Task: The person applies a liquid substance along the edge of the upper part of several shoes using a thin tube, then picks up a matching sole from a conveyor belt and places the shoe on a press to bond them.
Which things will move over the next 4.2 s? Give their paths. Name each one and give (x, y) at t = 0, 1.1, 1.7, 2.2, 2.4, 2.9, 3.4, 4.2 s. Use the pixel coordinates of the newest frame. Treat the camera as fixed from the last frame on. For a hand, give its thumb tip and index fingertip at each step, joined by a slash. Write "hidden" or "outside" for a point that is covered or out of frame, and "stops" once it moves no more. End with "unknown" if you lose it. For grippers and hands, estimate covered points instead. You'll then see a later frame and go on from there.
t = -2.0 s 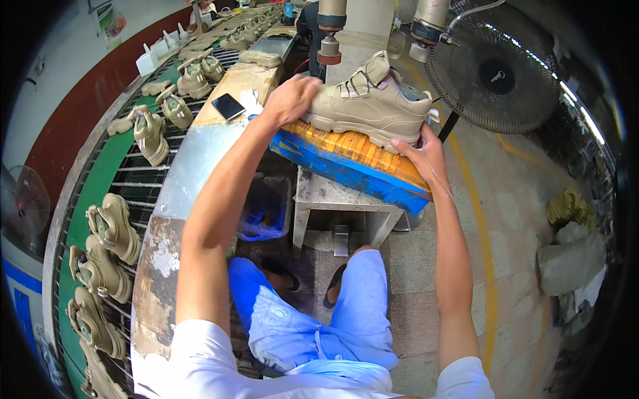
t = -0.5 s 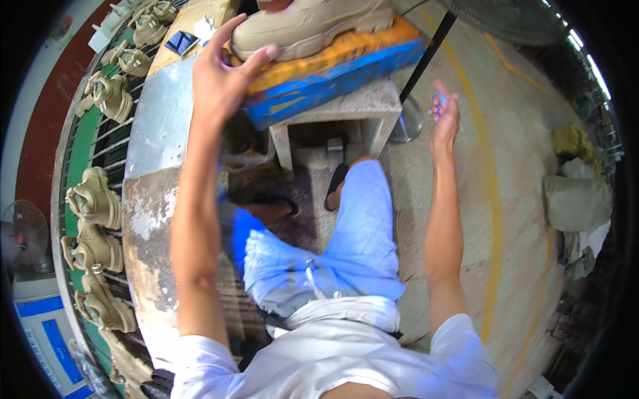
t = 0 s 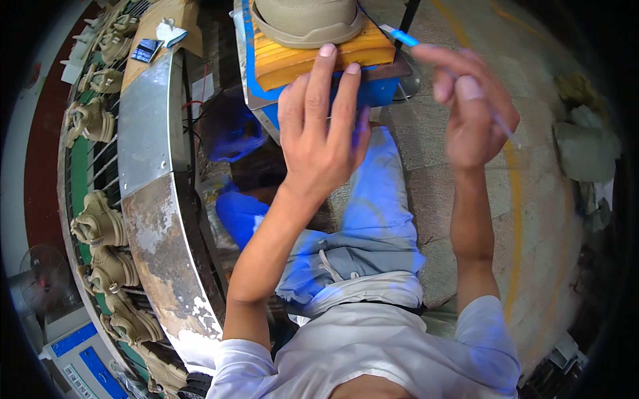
beige shoe upper: (305, 12) outside outside outside outside (267, 22) (317, 1) (278, 30)
beige rubber sole: (307, 37) (273, 9) (277, 7) (278, 5) (277, 7) (273, 58) (310, 36) (277, 70)
blue-tipped pen with thin tube: (439, 60) hidden hidden hidden hidden (459, 56) (404, 88) (357, 97)
orange and blue rotating platform: (321, 62) (293, 40) (295, 43) (293, 43) (293, 43) (299, 78) (322, 58) (286, 87)
left hand: (354, 110)/(355, 67) (214, 39)/(186, 10) (211, 33)/outside (208, 34)/outside (208, 36)/outside (282, 100)/(241, 61) (421, 124)/(422, 87) (291, 134)/(296, 123)
right hand: (467, 79)/(424, 44) outside outside outside outside (463, 70)/(440, 36) (396, 90)/(376, 66) (359, 96)/(331, 81)

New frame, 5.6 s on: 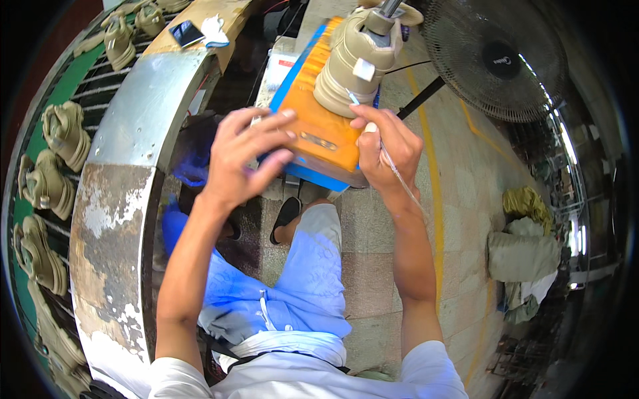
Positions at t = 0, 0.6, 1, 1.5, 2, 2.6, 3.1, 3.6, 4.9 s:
beige shoe upper: (359, 52) (347, 44) (359, 51) (357, 56) (351, 54) (332, 46) (377, 50) (260, 24) (90, 75)
beige rubber sole: (341, 100) (348, 80) (343, 78) (336, 77) (318, 80) (298, 69) (302, 70) (326, 69) (348, 57)
blue-tipped pen with thin tube: (369, 122) (352, 105) (368, 106) (403, 113) (422, 134) (405, 145) (410, 96) (406, 83) hidden
orange and blue rotating platform: (319, 115) (324, 100) (331, 101) (327, 103) (313, 104) (307, 94) (332, 117) (317, 118) (317, 97)
left hand: (285, 146)/(294, 129) (239, 104)/(234, 84) (218, 68)/(233, 62) (215, 64)/(234, 60) (217, 50)/(231, 48) (204, 80)/(210, 69) (344, 41)/(324, 13) outside (113, 77)/(89, 90)
right hand: (374, 125)/(358, 107) (352, 99)/(336, 84) (365, 103)/(356, 89) (396, 106)/(388, 98) (424, 129)/(410, 116) (401, 143)/(393, 117) (345, 95)/(398, 82) (350, 99)/(381, 74) (371, 100)/(399, 72)

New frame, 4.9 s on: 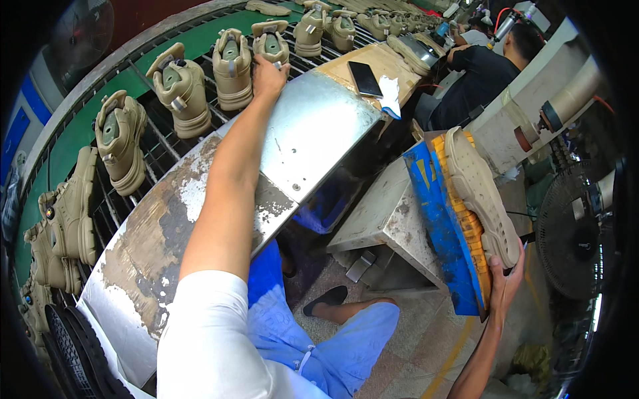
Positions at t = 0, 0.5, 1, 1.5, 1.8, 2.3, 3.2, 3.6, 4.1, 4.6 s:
beige rubber sole: (481, 195) (449, 205) (269, 6) stops
beige shoe upper: (181, 92) (181, 92) (181, 92) (185, 86) (165, 86) (220, 237) (504, 208) (508, 224) (483, 196) (505, 218)
beige rubber sole: (194, 127) (194, 127) (199, 124) (203, 122) (184, 116) (257, 292) (473, 228) (478, 245) (471, 244) (478, 238)
blue-tipped pen with thin tube: hidden (519, 246) (510, 250) (511, 256) (507, 248) (342, 270) hidden hidden (512, 263) hidden
orange and blue rotating platform: (451, 221) (451, 221) (451, 221) (451, 221) (451, 221) (451, 221) (441, 250) (449, 257) (460, 276) (460, 276)
left hand: (289, 67)/(258, 57) (412, 159)/(418, 161) (221, 8)/(220, 21) (210, 96)/(171, 99) (177, 87)/(156, 97) (248, 290)/(202, 248) (466, 140)/(453, 123) (467, 218)/(485, 160) (451, 199)/(433, 135) (468, 208)/(464, 152)
right hand: (495, 254)/(516, 236) (482, 279)/(501, 235) (483, 268)/(490, 243) (486, 269)/(490, 248) (482, 262)/(486, 241) (286, 320)/(316, 265) (501, 264)/(520, 249) (490, 270)/(512, 242) (484, 270)/(507, 237) (490, 268)/(509, 237)

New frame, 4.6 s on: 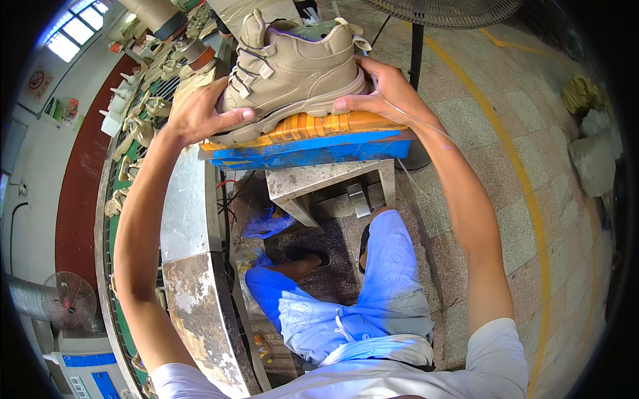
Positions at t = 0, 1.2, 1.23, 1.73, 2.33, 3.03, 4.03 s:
beige shoe upper: (292, 72) (281, 78) (280, 76) (276, 80) (273, 83) (300, 161) (314, 145)
beige rubber sole: (298, 110) (293, 110) (293, 109) (286, 112) (285, 114) (303, 171) (316, 160)
blue-tipped pen with thin tube: hidden hidden hidden hidden hidden (419, 142) (380, 193)
orange and blue rotating platform: (310, 140) (309, 141) (309, 139) (306, 139) (305, 140) (317, 177) (318, 164)
left hand: (252, 118)/(231, 88) (229, 125)/(210, 92) (228, 123)/(210, 91) (221, 123)/(212, 94) (223, 138)/(210, 101) (327, 214)/(316, 191) (372, 211)/(368, 186)
right hand: (336, 108)/(338, 62) (347, 73)/(348, 53) (347, 74)/(348, 54) (337, 88)/(342, 55) (336, 81)/(339, 54) (432, 151)/(415, 141) (378, 188)/(356, 180)

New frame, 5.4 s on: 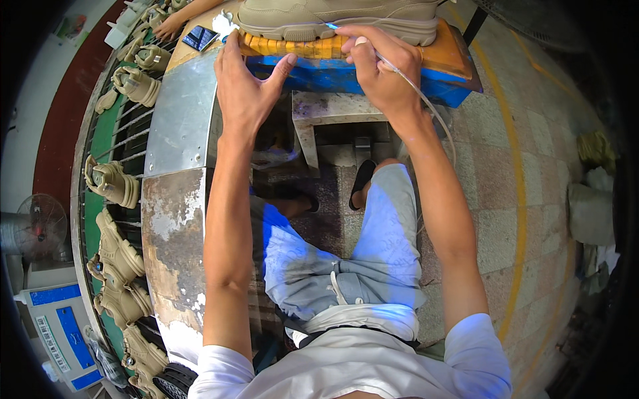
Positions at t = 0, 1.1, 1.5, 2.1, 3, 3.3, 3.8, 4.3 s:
beige shoe upper: (337, 10) (332, 7) (362, 3) (373, 5) (357, 10) (346, 4) outside (218, 17)
beige rubber sole: (329, 32) (356, 45) (367, 26) (362, 27) (335, 42) (317, 35) (307, 43) (324, 28)
blue-tipped pen with thin tube: (357, 42) (378, 63) (378, 44) (436, 49) (517, 92) (464, 81) (423, 32) (428, 18)
orange and blue rotating platform: (354, 65) (336, 76) (362, 61) (354, 63) (346, 64) (330, 62) (361, 84) (364, 85)
left hand: (295, 60)/(237, 33) (264, 106)/(268, 96) (242, 67)/(245, 56) (232, 61)/(246, 51) (232, 40)/(239, 34) (226, 78)/(226, 65) outside (113, 48)/(164, 4)
right hand: (354, 41)/(342, 33) (382, 62)/(362, 49) (374, 43)/(362, 33) (429, 43)/(417, 34) (518, 85)/(510, 73) (459, 78)/(436, 53) (351, 63)/(402, 26) (367, 60)/(396, 17)

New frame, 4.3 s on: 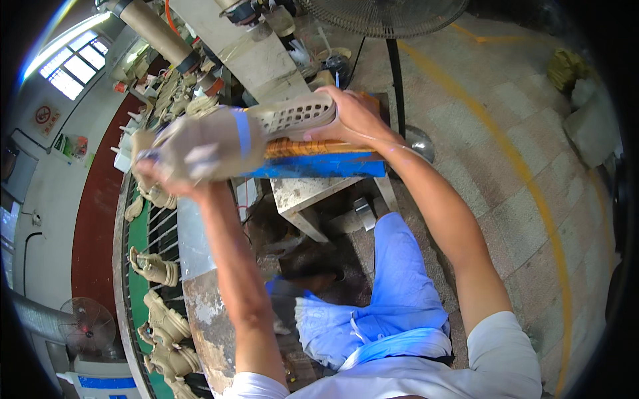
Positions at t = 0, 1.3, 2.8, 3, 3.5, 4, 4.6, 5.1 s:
beige shoe upper: (200, 145) (158, 218) stops
beige rubber sole: (292, 115) (288, 108) (126, 264) stops
beige shoe with sole: (166, 319) (166, 319) (166, 319) (163, 317) (161, 296) (198, 328) (239, 231) (272, 119)
blue-tipped pen with thin tube: (337, 80) hidden (325, 92) (326, 93) (325, 95) (279, 229) (335, 162) hidden
orange and blue rotating platform: (318, 155) (299, 151) stops
left hand: (142, 169)/(165, 137) (172, 216)/(151, 229) (189, 311)/(181, 315) (184, 325)/(181, 332) (170, 291)/(166, 304) (230, 328)/(215, 332) (166, 237)/(179, 222) (235, 143)/(220, 122)
right hand: (307, 136)/(318, 92) (328, 119)/(334, 82) (327, 125)/(321, 110) (329, 124)/(321, 112) (325, 125)/(318, 115) (293, 278)/(270, 247) (318, 238)/(312, 200) (324, 129)/(329, 92)

